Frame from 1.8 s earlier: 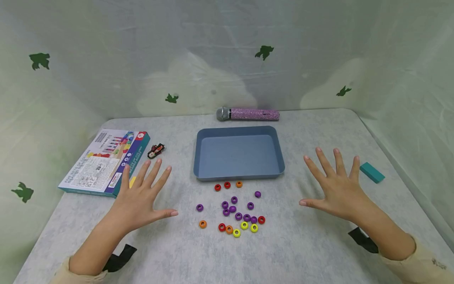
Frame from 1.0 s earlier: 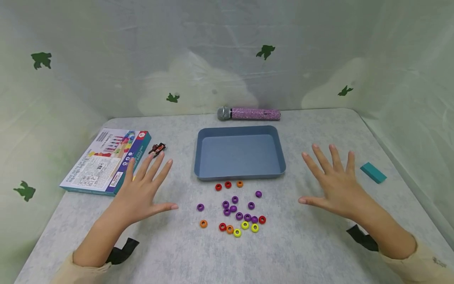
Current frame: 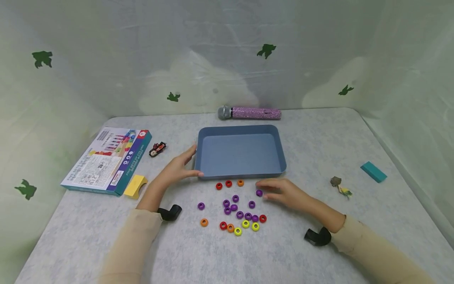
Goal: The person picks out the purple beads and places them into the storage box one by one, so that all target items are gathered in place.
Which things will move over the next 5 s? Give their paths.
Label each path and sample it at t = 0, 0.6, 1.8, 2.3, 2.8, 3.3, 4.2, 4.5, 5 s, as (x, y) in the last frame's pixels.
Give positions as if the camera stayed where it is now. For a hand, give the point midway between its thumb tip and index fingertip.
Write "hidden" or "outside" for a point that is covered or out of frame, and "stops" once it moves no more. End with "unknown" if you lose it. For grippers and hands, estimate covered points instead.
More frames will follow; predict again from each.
purple bead: (260, 192) (260, 185) hidden (272, 164) stops
purple bead: (252, 204) (252, 204) (252, 204) (252, 204) (252, 200) (255, 152) stops
right hand: (253, 191) (251, 186) (241, 156) (243, 199) (243, 199) (247, 154) (236, 164) (229, 191) (227, 199)

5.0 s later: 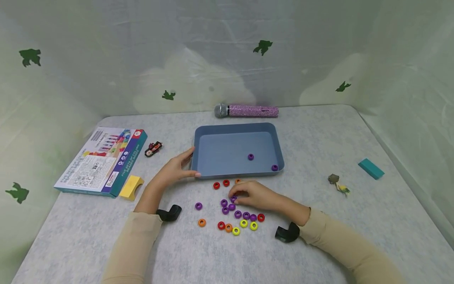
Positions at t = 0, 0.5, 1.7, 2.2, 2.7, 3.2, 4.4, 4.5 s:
purple bead: (233, 199) (242, 158) (244, 163) stops
purple bead: (232, 207) (232, 207) (232, 207) (231, 207) (239, 167) (251, 160) (258, 171) (258, 171)
right hand: (225, 199) (234, 160) (225, 181) (223, 208) (231, 169) (242, 158) (216, 204) (215, 205)

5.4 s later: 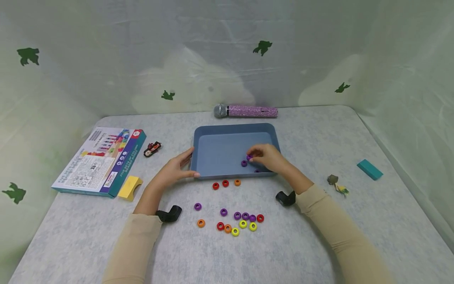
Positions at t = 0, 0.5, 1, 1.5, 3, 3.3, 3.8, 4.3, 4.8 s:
purple bead: (223, 212) (223, 212) (223, 212) (223, 212) (244, 158) stops
purple bead: (237, 215) (237, 215) (237, 215) (237, 215) (237, 215) (237, 215) (237, 215) (236, 200) (249, 157)
right hand: (241, 158) (241, 160) (221, 190) (216, 213) (237, 156) (234, 165) (228, 210) (229, 200) (241, 158)

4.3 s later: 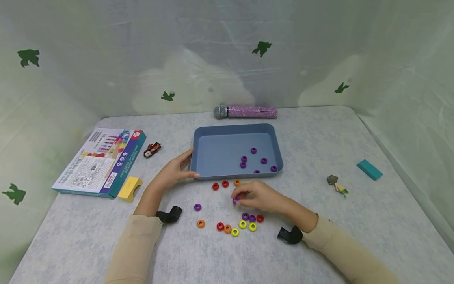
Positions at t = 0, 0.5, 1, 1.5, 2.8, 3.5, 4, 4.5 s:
purple bead: (236, 200) (249, 157) (249, 164) stops
purple bead: (245, 216) (245, 216) (245, 216) (245, 216) (248, 156) (248, 161) stops
right hand: (229, 201) (241, 158) (240, 163) (237, 186) (242, 158) (240, 156) (240, 195) (244, 218)

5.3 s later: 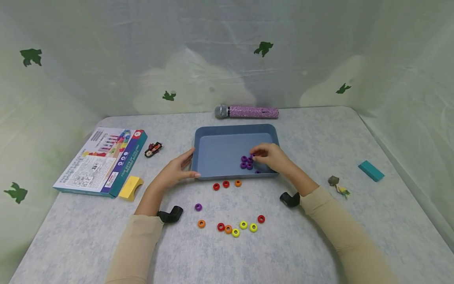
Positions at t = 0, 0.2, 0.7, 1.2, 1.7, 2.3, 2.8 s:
purple bead: (199, 207) (199, 207) (199, 207) (199, 207) (199, 207) (209, 190) (247, 151)
right hand: (245, 157) (245, 157) (239, 159) (204, 197) (191, 206) (202, 191) (236, 152)

